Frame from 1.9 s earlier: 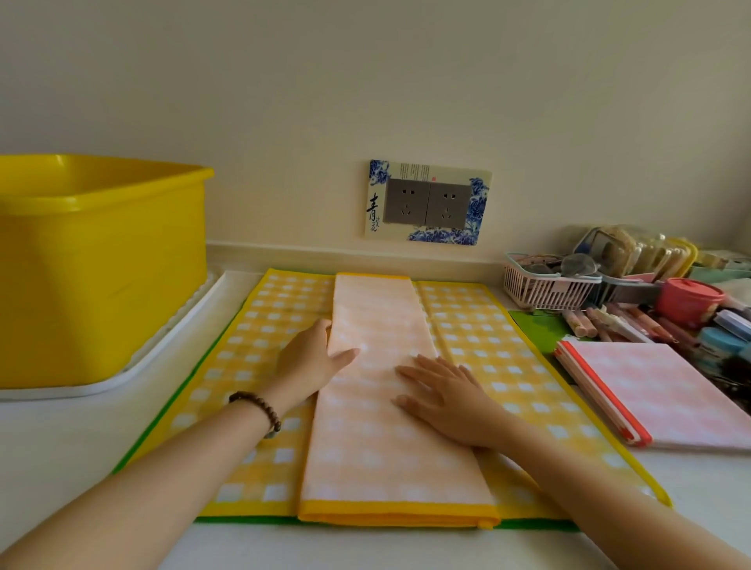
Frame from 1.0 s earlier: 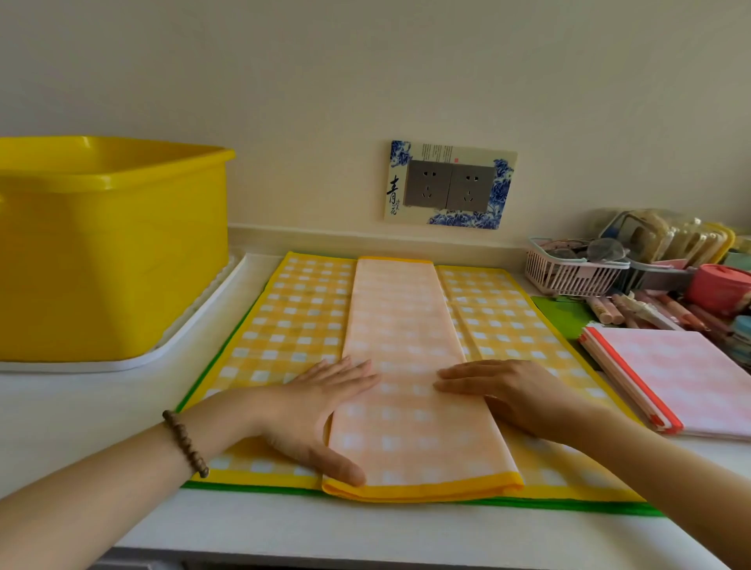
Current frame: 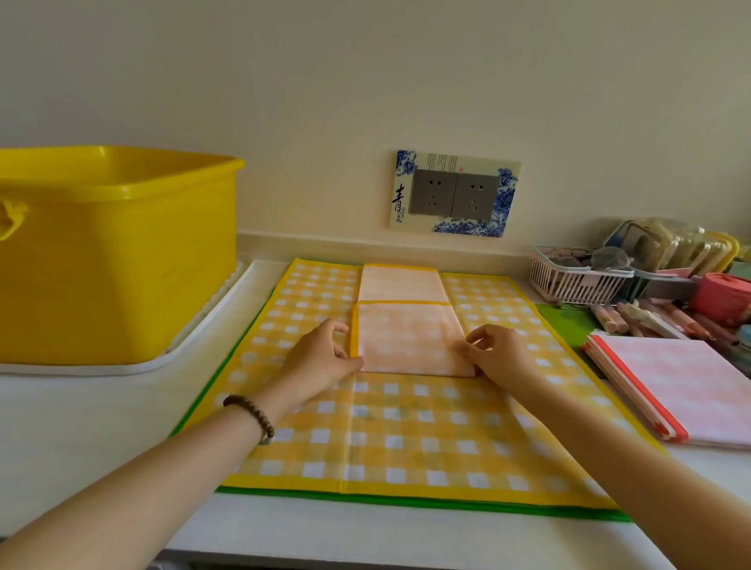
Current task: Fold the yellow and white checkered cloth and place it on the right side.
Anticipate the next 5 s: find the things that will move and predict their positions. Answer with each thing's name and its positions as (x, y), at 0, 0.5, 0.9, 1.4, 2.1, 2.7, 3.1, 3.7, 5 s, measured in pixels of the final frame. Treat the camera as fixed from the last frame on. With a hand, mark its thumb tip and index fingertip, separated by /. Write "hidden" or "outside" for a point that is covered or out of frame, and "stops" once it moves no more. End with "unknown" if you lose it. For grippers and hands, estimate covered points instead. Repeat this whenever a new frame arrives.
yellow and white checkered cloth: (407, 327) (407, 322) (405, 322) (407, 324) (403, 346) (421, 393) (420, 349) (414, 339) (408, 343)
left hand: (367, 359)/(351, 329) (386, 379)/(397, 357) (384, 384)/(395, 363) (396, 390)/(395, 364) (331, 384)/(388, 353) (355, 428)/(410, 392) (387, 376)/(387, 386) (372, 355)/(352, 329) (384, 310)/(380, 308)
right hand: (456, 339)/(464, 343) (407, 387)/(392, 359) (454, 398)/(430, 363) (461, 381)/(443, 354) (488, 401)/(455, 386) (469, 431)/(436, 393) (475, 377)/(471, 391) (456, 350)/(469, 353) (434, 342)/(449, 318)

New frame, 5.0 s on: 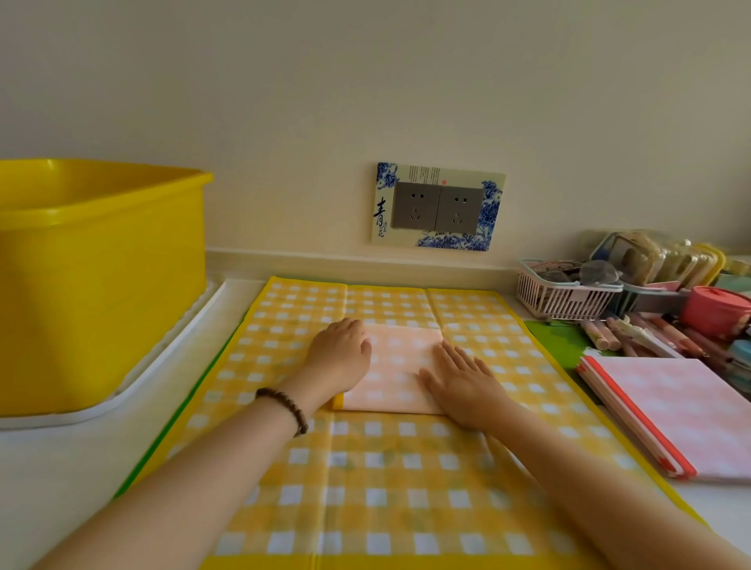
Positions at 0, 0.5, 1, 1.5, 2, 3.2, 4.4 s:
yellow and white checkered cloth: (395, 369) (395, 369) (395, 369) (398, 369) (403, 373) (710, 390) (701, 419)
left hand: (365, 335)/(361, 332) (367, 345)/(367, 325) (365, 343)/(365, 324) (362, 329)/(344, 314) (357, 360)/(351, 340) (631, 383)/(629, 384) (532, 367)/(518, 366)
right hand: (420, 369)/(436, 341) (384, 341)/(383, 319) (406, 345)/(417, 323) (431, 331)/(451, 326) (437, 370)/(455, 373) (719, 377)/(715, 364) (651, 341)/(646, 325)

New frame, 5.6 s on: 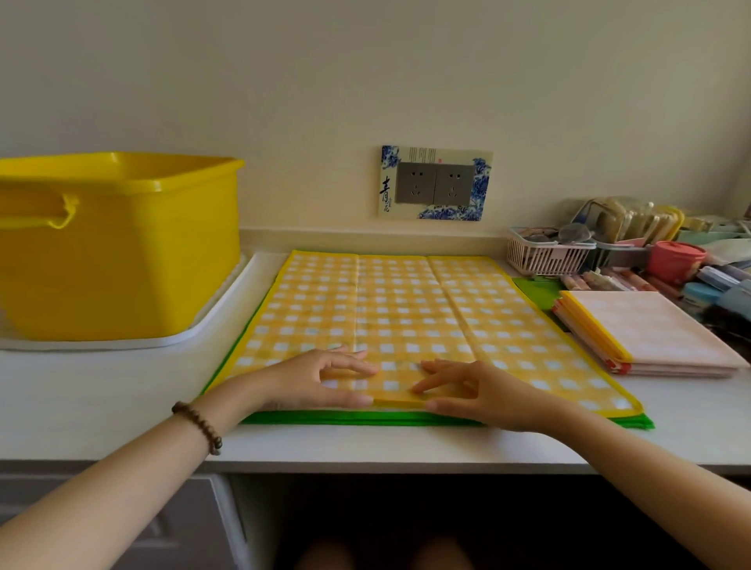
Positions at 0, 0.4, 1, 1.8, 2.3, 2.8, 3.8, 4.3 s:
left hand: (372, 404)/(385, 377) (365, 374)/(358, 382) (363, 302)/(356, 306) (389, 323)/(382, 309) (387, 336)/(380, 312) (386, 335)/(379, 309) (408, 358)/(386, 315) (336, 357)/(332, 320)
right hand: (422, 408)/(407, 391) (464, 377)/(455, 385) (474, 304)/(478, 312) (443, 306)/(443, 308) (395, 316)/(389, 306) (446, 325)/(442, 307) (410, 343)/(406, 317) (415, 339)/(406, 314)

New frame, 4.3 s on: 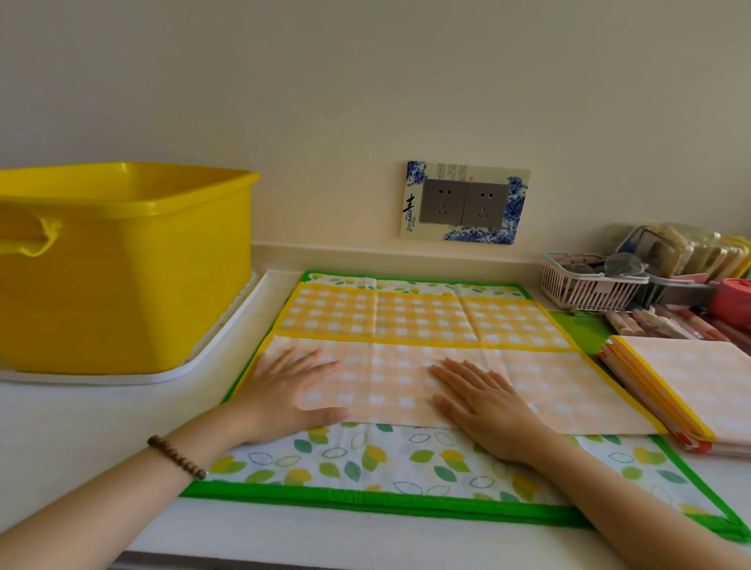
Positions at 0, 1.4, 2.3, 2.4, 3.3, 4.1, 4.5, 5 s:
yellow and white checkered cloth: (422, 353) (427, 368) (438, 366) (436, 364) (421, 358) (428, 357) stops
left hand: (347, 414)/(345, 358) (377, 375)/(347, 398) (427, 380)/(418, 338) (424, 374)/(414, 338) (412, 365)/(399, 335) (427, 383)/(399, 335) stops
right hand: (443, 396)/(429, 356) (515, 399)/(521, 422) (480, 348)/(485, 346) (476, 347)/(480, 345) (432, 336)/(427, 331) (516, 365)/(524, 343) (508, 363)/(515, 339) (433, 371)/(432, 343)

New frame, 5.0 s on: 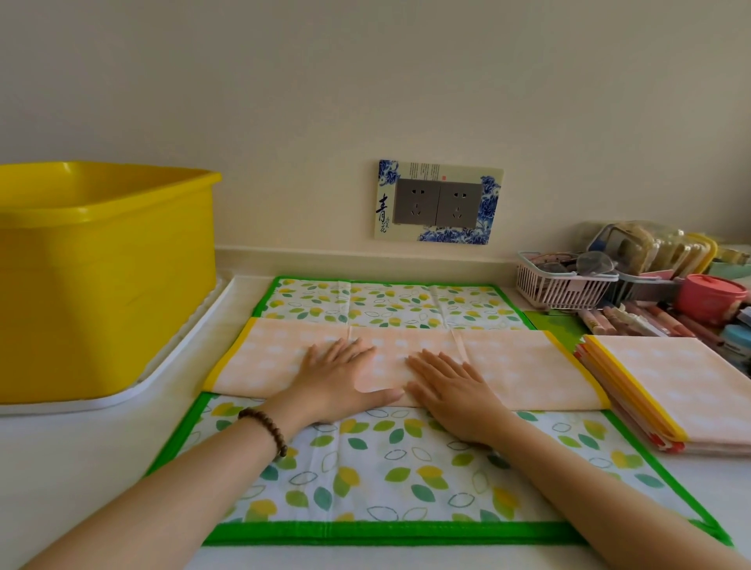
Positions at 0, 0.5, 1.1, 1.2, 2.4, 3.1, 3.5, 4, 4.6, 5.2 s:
yellow and white checkered cloth: (401, 364) (401, 364) (401, 366) (402, 366) (407, 384) (407, 388) (405, 387) (413, 332) (401, 342) (400, 342)
left hand: (401, 393)/(376, 344) (324, 393)/(322, 346) (394, 363)/(376, 325) (402, 361)/(383, 323) (394, 383)/(359, 356) (362, 485)/(371, 390) (356, 498)/(368, 391) (326, 338)/(350, 364) (388, 426)/(389, 380) (392, 427)/(389, 381)
right hand: (408, 380)/(407, 350) (408, 382)/(407, 350) (510, 418)/(498, 398) (529, 426)/(511, 409) (452, 378)/(454, 348) (494, 425)/(453, 406) (479, 427)/(443, 407) (461, 359)/(457, 369) (454, 353)/(460, 350) (420, 410)/(397, 381)

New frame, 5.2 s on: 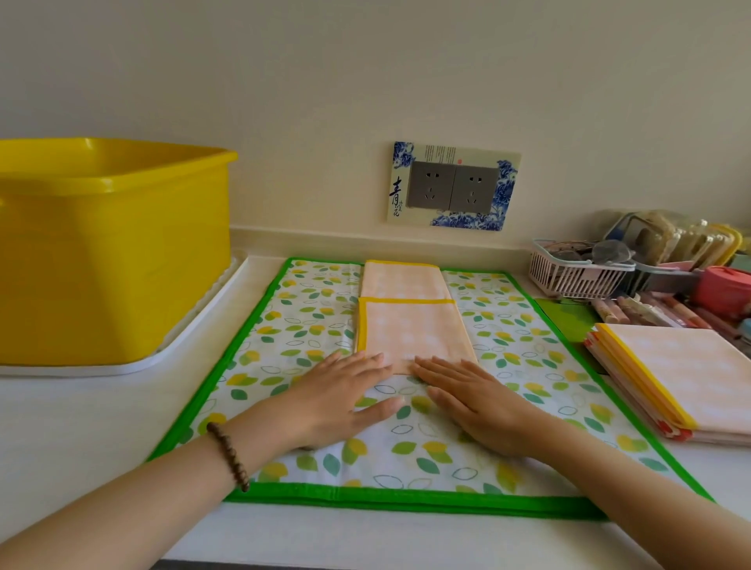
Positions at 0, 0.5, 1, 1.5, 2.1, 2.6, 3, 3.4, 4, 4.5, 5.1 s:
yellow and white checkered cloth: (410, 321) (410, 321) (411, 321) (412, 367) (415, 373) (417, 313) (411, 335) (403, 336) stops
left hand: (400, 403)/(398, 360) (402, 418)/(397, 361) (392, 395)/(393, 351) (326, 434)/(392, 406) (362, 405)/(387, 370) (367, 355)/(351, 369) (371, 336)/(352, 312) (381, 341)/(379, 317) (382, 341)/(379, 323) (381, 315)/(381, 296) (380, 316)/(380, 296)
right hand: (428, 388)/(406, 360) (478, 381)/(458, 357) (467, 366)/(441, 355) (491, 450)/(463, 400) (473, 406)/(450, 385) (462, 345)/(465, 352) (451, 346)/(463, 344) (423, 322)/(427, 299) (427, 332)/(432, 311) (431, 332)/(435, 312) (398, 315)/(407, 297)

